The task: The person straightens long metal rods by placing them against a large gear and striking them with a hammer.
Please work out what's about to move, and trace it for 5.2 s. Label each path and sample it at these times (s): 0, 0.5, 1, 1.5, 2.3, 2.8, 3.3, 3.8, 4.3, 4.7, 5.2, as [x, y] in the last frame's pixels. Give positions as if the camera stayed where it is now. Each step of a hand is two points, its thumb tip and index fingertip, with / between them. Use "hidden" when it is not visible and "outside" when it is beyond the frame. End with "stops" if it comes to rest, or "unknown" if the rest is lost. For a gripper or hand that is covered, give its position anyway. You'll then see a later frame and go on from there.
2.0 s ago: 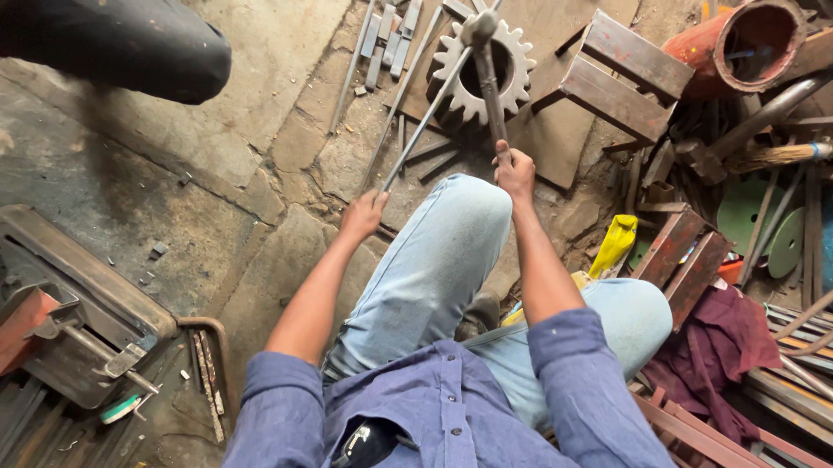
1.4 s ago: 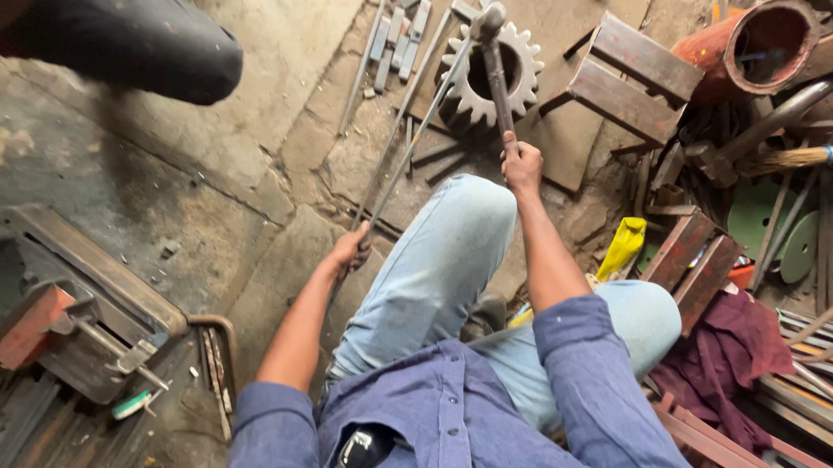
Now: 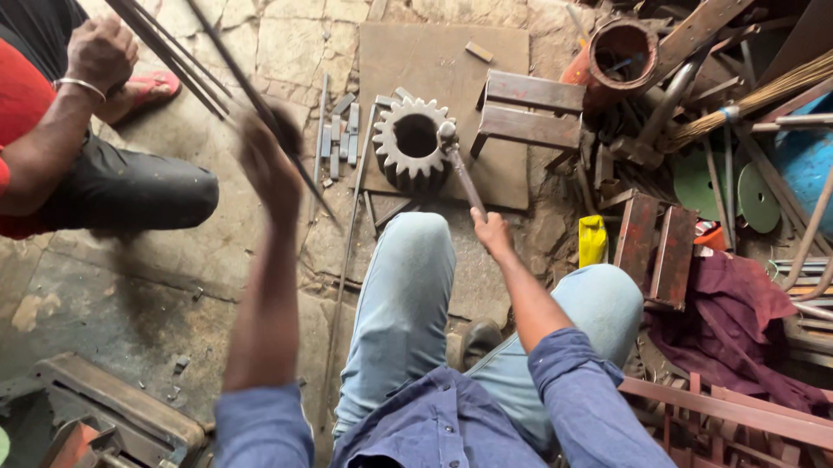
hammer: [462, 173] [465, 175] [449, 156] [446, 163] [454, 168] [454, 166] [454, 170] [446, 164] stops
long gray square metal rod: [255, 99] [254, 41] [451, 151] [456, 142] [469, 149] [470, 145] [467, 150] [457, 136] [452, 121] [444, 120] [432, 131]
left hand: [252, 133]/[288, 136] [313, 42]/[326, 42] [456, 181]/[476, 162] [464, 170]/[491, 179] [479, 174]/[501, 198] [477, 187]/[504, 183] [472, 190]/[505, 183] [464, 172]/[488, 172] [458, 141]/[483, 154] [450, 150]/[475, 158] [442, 161]/[461, 165]
right hand: [474, 209]/[484, 222] [475, 208]/[482, 227] [468, 217]/[470, 219] [467, 199]/[476, 201] [473, 233]/[475, 231] [468, 230]/[476, 237] [470, 234]/[474, 238] [462, 213]/[466, 200] stops

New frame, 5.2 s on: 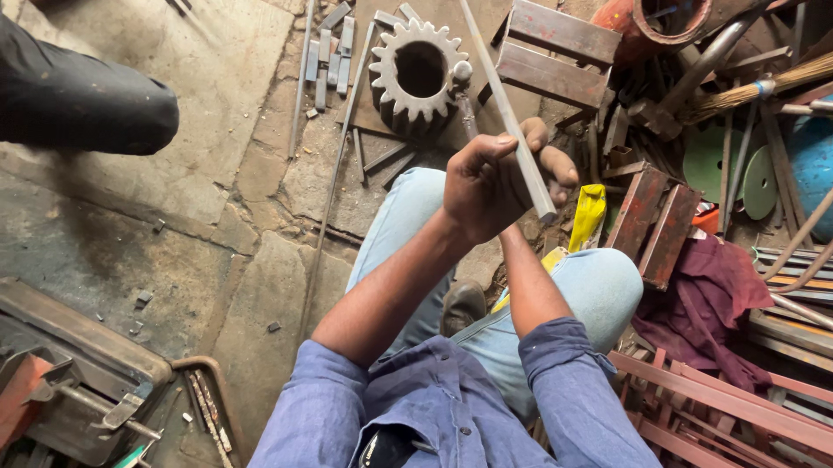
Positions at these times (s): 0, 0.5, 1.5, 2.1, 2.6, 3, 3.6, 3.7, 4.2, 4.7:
hammer: [467, 117] [484, 128] [529, 34] [494, 83] [463, 132] [467, 132] [526, 6] [483, 59] [501, 148] [502, 196]
long gray square metal rod: [502, 97] [404, 130] [398, 131] [382, 148] [406, 106] [415, 105] [417, 103] [414, 105] [415, 99] [409, 132]
left hand: [509, 138]/[532, 147] [395, 161]/[392, 185] [328, 267]/[329, 283] [317, 279]/[312, 287] [376, 184]/[364, 184] [390, 153]/[385, 165] [395, 147]/[371, 138] [397, 150]/[369, 129] [387, 166]/[373, 153] [329, 296]/[314, 298]
right hand: [480, 174]/[484, 164] [499, 172]/[489, 197] [524, 80]/[511, 101] [495, 119]/[492, 152] [467, 177]/[463, 189] [465, 155]/[468, 157] [518, 5]/[524, 17] [498, 83]/[501, 79] [500, 171]/[500, 154] [498, 225]/[498, 209]

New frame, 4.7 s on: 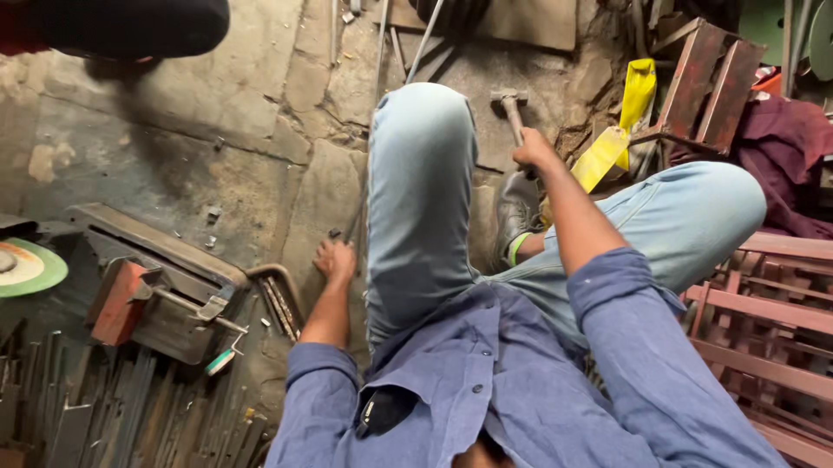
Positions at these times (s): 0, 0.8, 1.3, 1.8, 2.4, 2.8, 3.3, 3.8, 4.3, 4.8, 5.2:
hammer: [515, 125] [500, 122] [498, 157] [489, 161] [498, 148] [513, 32] outside outside outside [510, 102] [499, 69]
long gray square metal rod: [414, 68] outside outside outside outside [417, 17] [410, 44] [406, 54] [405, 82] [322, 59] [219, 6]
long brownish square metal rod: [379, 72] [379, 72] [379, 72] [379, 72] [379, 72] [379, 72] [379, 72] [379, 72] [379, 72] [379, 72] [348, 107]
left hand: [351, 241]/[338, 245] [433, 35]/[458, 30] outside outside [453, 11]/[466, 22] [380, 168]/[386, 182] [355, 219]/[360, 227] [332, 243]/[331, 244] [330, 256]/[330, 264] [320, 175]/[311, 185] [353, 176]/[337, 166]
right hand: [513, 155]/[512, 139] [506, 118]/[522, 112] [486, 176]/[505, 149] [483, 179]/[493, 172] [493, 171]/[487, 178] [504, 97]/[496, 108] [506, 38]/[507, 35] [519, 14]/[519, 11] [512, 28]/[510, 35] [498, 126]/[506, 129] [513, 93]/[504, 74]

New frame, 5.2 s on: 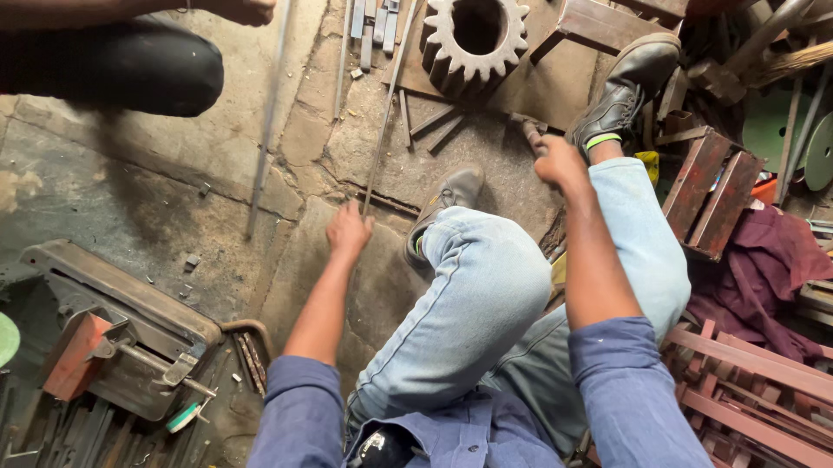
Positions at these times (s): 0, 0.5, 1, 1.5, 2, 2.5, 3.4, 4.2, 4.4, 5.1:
hammer: [535, 139] [534, 139] [538, 137] [538, 134] [540, 134] [534, 137] [526, 142] [600, 38] [556, 56] [524, 99]
long brownish square metal rod: [376, 156] [382, 115] [425, 65] [483, 60] [548, 42] [574, 34] [482, 45] [481, 59] [479, 68] [513, 85]
left hand: [370, 219]/[354, 205] [364, 236]/[354, 231] [384, 199]/[381, 193] [453, 129]/[455, 135] [524, 73]/[543, 70] [566, 57]/[587, 75] [438, 131]/[440, 140] [435, 145]/[434, 154] [429, 156]/[428, 165] [472, 152]/[486, 163]
right hand: [547, 166]/[539, 143] [530, 135]/[542, 135] [538, 140]/[541, 133] [546, 149]/[543, 138] [543, 151]/[538, 141] [545, 154]/[562, 147] [517, 183]/[502, 204] [584, 79]/[566, 92] [549, 100]/[550, 109] [533, 141]/[532, 161]

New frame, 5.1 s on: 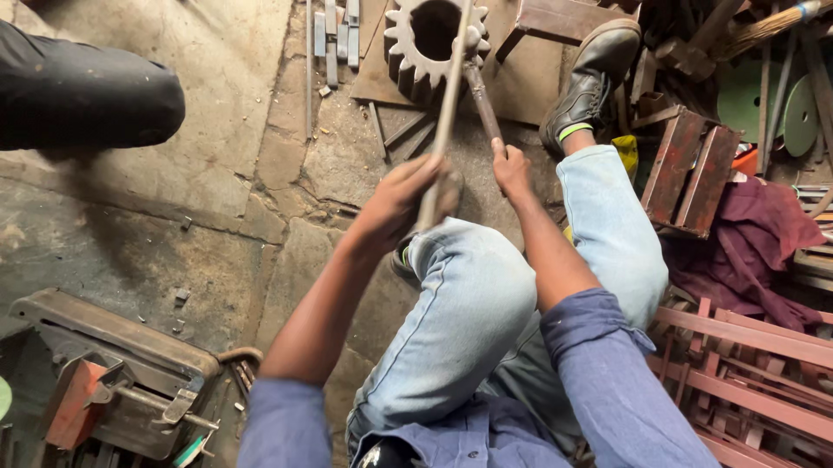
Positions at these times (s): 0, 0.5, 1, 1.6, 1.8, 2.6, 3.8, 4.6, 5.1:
hammer: [482, 99] [467, 80] [498, 107] [573, 42] [495, 77] [517, 56] [478, 85] [476, 65] [479, 121]
long brownish square metal rod: [450, 97] [525, 79] [440, 81] [445, 83] [444, 83] [421, 130] [501, 53] [501, 9] [418, 47]
left hand: [432, 162]/[448, 170] [514, 87]/[550, 108] [425, 164]/[423, 185] [415, 159]/[415, 173] [411, 166]/[411, 179] [377, 242]/[378, 254] [505, 79]/[527, 100] [503, 46]/[542, 85] [385, 214]/[391, 228]
right hand: [496, 138]/[499, 158] [493, 138]/[492, 162] [508, 146]/[492, 175] [547, 97]/[532, 85] [511, 112]/[504, 129] [522, 97]/[505, 115] [488, 163]/[487, 156] [480, 167]/[482, 170] [484, 162]/[482, 186]

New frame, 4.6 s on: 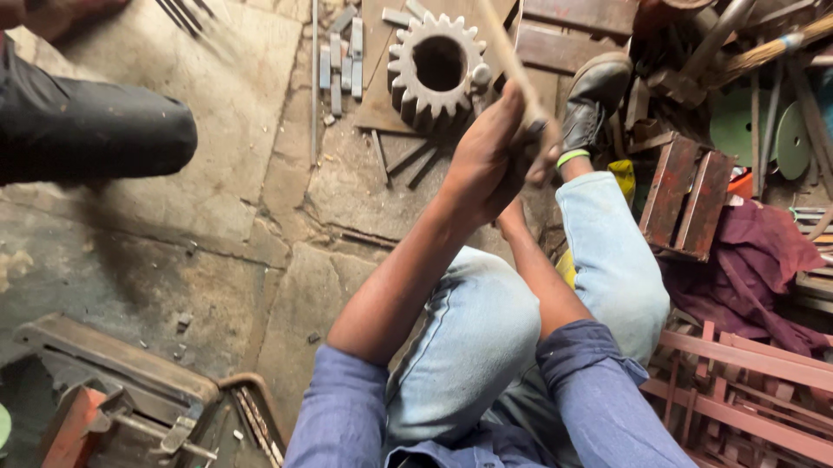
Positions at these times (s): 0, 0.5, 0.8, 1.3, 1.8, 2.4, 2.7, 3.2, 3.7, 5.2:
hammer: [480, 99] [483, 150] [520, 87] [489, 114] [488, 125] [478, 105] [483, 94] [486, 90] [497, 112] [484, 116]
long brownish square metal rod: [508, 55] [426, 81] [449, 66] [449, 92] [456, 95] [517, 55] [515, 62] [485, 86] [429, 127] [528, 82]
left hand: [509, 86]/[544, 121] [391, 237]/[397, 251] [422, 163]/[419, 175] [419, 187]/[416, 194] [443, 164]/[454, 183] [508, 76]/[537, 99] [509, 82]/[541, 92] [470, 112]/[503, 115] [398, 226]/[401, 240] [525, 115]/[562, 109]
right hand: [483, 194]/[486, 196] [488, 188]/[486, 212] [521, 155]/[501, 173] [494, 155]/[497, 171] [496, 167]/[499, 189] [489, 188]/[494, 189] [492, 191]/[496, 194] [500, 187]/[496, 195] [508, 157]/[501, 187] [493, 189]/[497, 174]

